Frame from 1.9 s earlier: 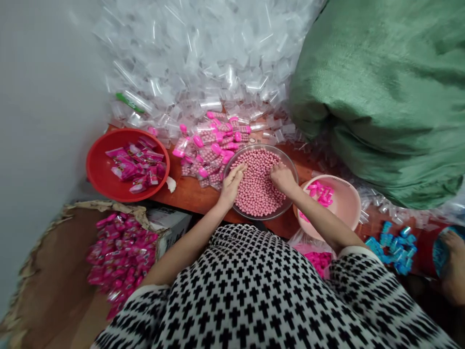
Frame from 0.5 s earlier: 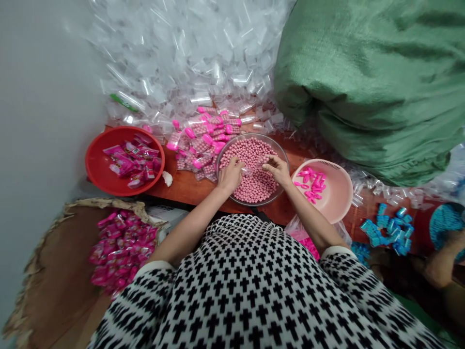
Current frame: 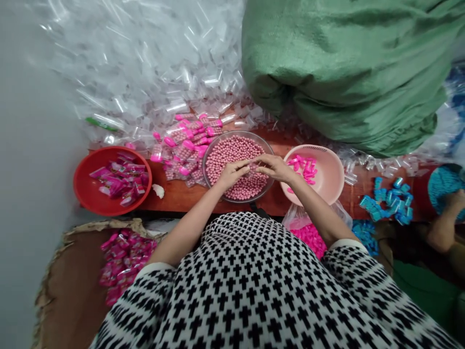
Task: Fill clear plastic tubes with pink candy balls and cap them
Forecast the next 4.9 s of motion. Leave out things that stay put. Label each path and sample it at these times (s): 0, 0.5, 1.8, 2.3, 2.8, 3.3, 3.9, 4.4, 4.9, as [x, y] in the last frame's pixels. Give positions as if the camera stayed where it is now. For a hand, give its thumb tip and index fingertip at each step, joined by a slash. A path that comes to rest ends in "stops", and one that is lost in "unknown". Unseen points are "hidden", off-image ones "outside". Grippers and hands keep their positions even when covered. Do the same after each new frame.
clear plastic tube: [248, 165] [250, 174] [245, 178] [222, 171] [226, 173] [229, 177] [236, 182] [228, 178] [235, 180]
pink plastic cap: hidden hidden [259, 173] [253, 204] [265, 226] [259, 172] [247, 172] [242, 168] [246, 174]
left hand: [250, 169]/[253, 161] [255, 176]/[255, 169] [251, 179]/[252, 170] [229, 173]/[228, 162] [226, 172]/[229, 161] [227, 174]/[233, 164] [241, 181]/[244, 174] [233, 177]/[236, 168] [239, 180]/[242, 173]
right hand: [254, 171]/[251, 163] [255, 176]/[256, 175] [262, 188]/[255, 175] [241, 216]/[241, 209] [260, 237]/[264, 235] [251, 184]/[249, 178] [242, 183]/[239, 178] [245, 179]/[236, 166] [245, 175]/[240, 177]

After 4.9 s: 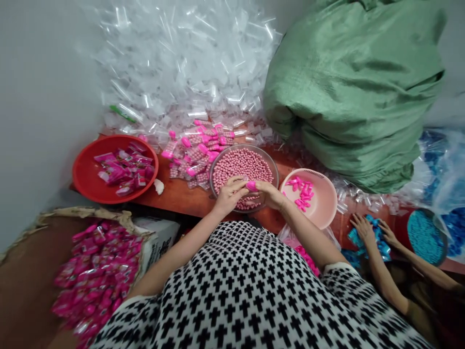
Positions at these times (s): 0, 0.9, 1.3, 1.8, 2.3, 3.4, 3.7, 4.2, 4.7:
pink plastic cap: [251, 185] [196, 151] [172, 136] stops
clear plastic tube: hidden hidden [254, 135] [251, 142] [249, 139] [240, 178] [246, 185] [241, 180] [246, 181]
right hand: [255, 185]/[249, 186] [257, 141]/[254, 142] [258, 136]/[257, 137] [258, 143]/[255, 142] [252, 139]/[251, 139] [240, 184]/[237, 168] [248, 181]/[246, 183] [239, 186]/[241, 175] [249, 181]/[250, 171]

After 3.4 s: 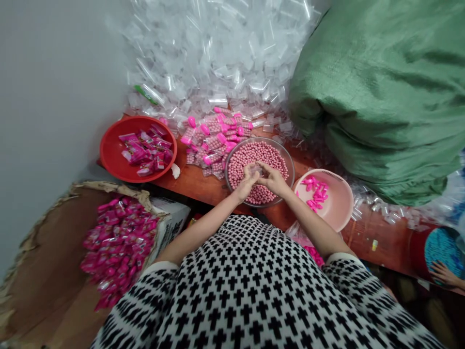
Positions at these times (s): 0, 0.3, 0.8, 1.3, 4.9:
left hand: [259, 169]/[256, 162] [243, 173]/[243, 168] [253, 180]/[254, 176] [258, 172]/[253, 172] unknown
right hand: [255, 178]/[254, 162] [262, 175]/[260, 177] [254, 180]/[256, 169] [263, 175]/[265, 165] unknown

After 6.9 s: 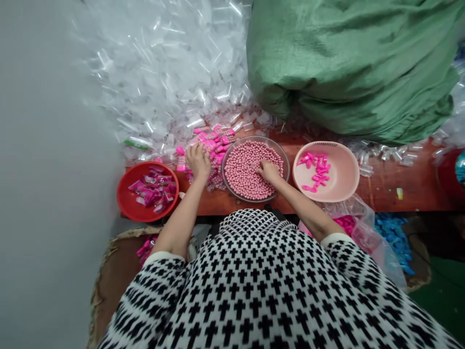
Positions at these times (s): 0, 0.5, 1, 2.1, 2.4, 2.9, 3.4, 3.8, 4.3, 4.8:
clear plastic tube: [258, 170] [253, 171] [256, 173] [262, 182] [265, 181] [264, 175] [269, 176] [271, 183] [271, 185] [263, 181]
pink plastic cap: hidden hidden hidden hidden hidden hidden [305, 173] [279, 179] [279, 182] [278, 176]
left hand: [210, 152]/[207, 143] [234, 175]/[234, 166] [254, 173]/[255, 168] [268, 184]/[267, 180] [269, 182]/[268, 178] [270, 175]/[266, 170] [276, 179]/[274, 171] [277, 184]/[278, 177] [277, 186]/[279, 181] [272, 180]/[273, 173]
right hand: [258, 169]/[260, 165] [254, 171]/[251, 171] [258, 180]/[257, 172] [270, 186]/[264, 182] [273, 184]/[271, 181] [309, 186]/[306, 181] [304, 173]/[302, 171] [280, 182]/[276, 177] [280, 186]/[275, 182] [289, 176]/[282, 172]

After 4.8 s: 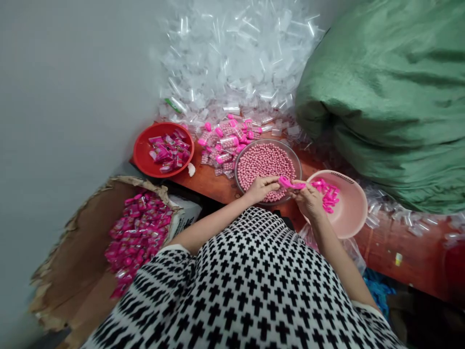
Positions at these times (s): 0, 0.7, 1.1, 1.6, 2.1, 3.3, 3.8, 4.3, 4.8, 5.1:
clear plastic tube: [272, 184] [271, 176] [252, 141] [244, 133] hidden hidden hidden hidden hidden hidden
pink plastic cap: [290, 184] [280, 175] [260, 140] [252, 129] hidden hidden hidden hidden hidden hidden
clear plastic tube: hidden hidden hidden [282, 140] [267, 170] [269, 179] [266, 179] [276, 178] [275, 180] [267, 175]
pink plastic cap: hidden hidden hidden hidden hidden hidden hidden [326, 203] [283, 180] [289, 167]
left hand: [283, 186]/[285, 181] [277, 176]/[282, 174] [257, 142]/[258, 140] [251, 138]/[253, 133] [253, 161]/[256, 158] [270, 182]/[269, 178] [270, 180]/[268, 176] [278, 172]/[278, 174] [282, 182]/[282, 179] [273, 177]/[273, 172]
right hand: [301, 188]/[295, 183] [282, 172]/[278, 174] [287, 142]/[284, 137] [283, 142]/[280, 143] [269, 173]/[267, 176] [270, 185]/[272, 182] [315, 188]/[315, 187] [326, 198]/[328, 199] [288, 187]/[281, 176] [287, 177]/[285, 170]

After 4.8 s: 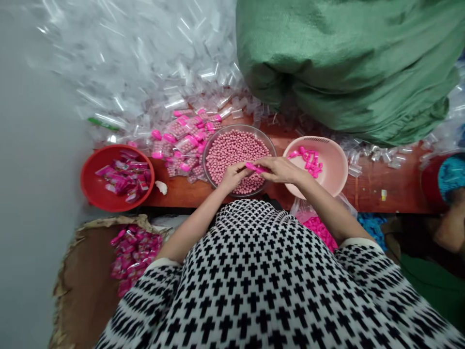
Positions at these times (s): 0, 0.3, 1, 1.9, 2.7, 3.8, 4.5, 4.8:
clear plastic tube: [246, 171] [237, 168] [245, 173] [245, 178] [227, 150] [185, 142] stops
pink plastic cap: [254, 168] [255, 153] [250, 163] [254, 174] [236, 143] [197, 130] stops
clear plastic tube: hidden hidden hidden hidden hidden [248, 148] [236, 161] [241, 164]
left hand: [253, 171]/[255, 166] [242, 169]/[243, 162] [251, 172]/[253, 168] [253, 177]/[255, 176] [233, 147]/[233, 145] [195, 152]/[194, 148] [235, 162]/[235, 155] [242, 166]/[244, 161]
right hand: [261, 173]/[251, 165] [256, 164]/[253, 156] [250, 172]/[253, 170] [256, 180]/[245, 165] [242, 151]/[243, 127] [249, 149]/[249, 151] [239, 163]/[237, 156] [244, 168]/[239, 159]

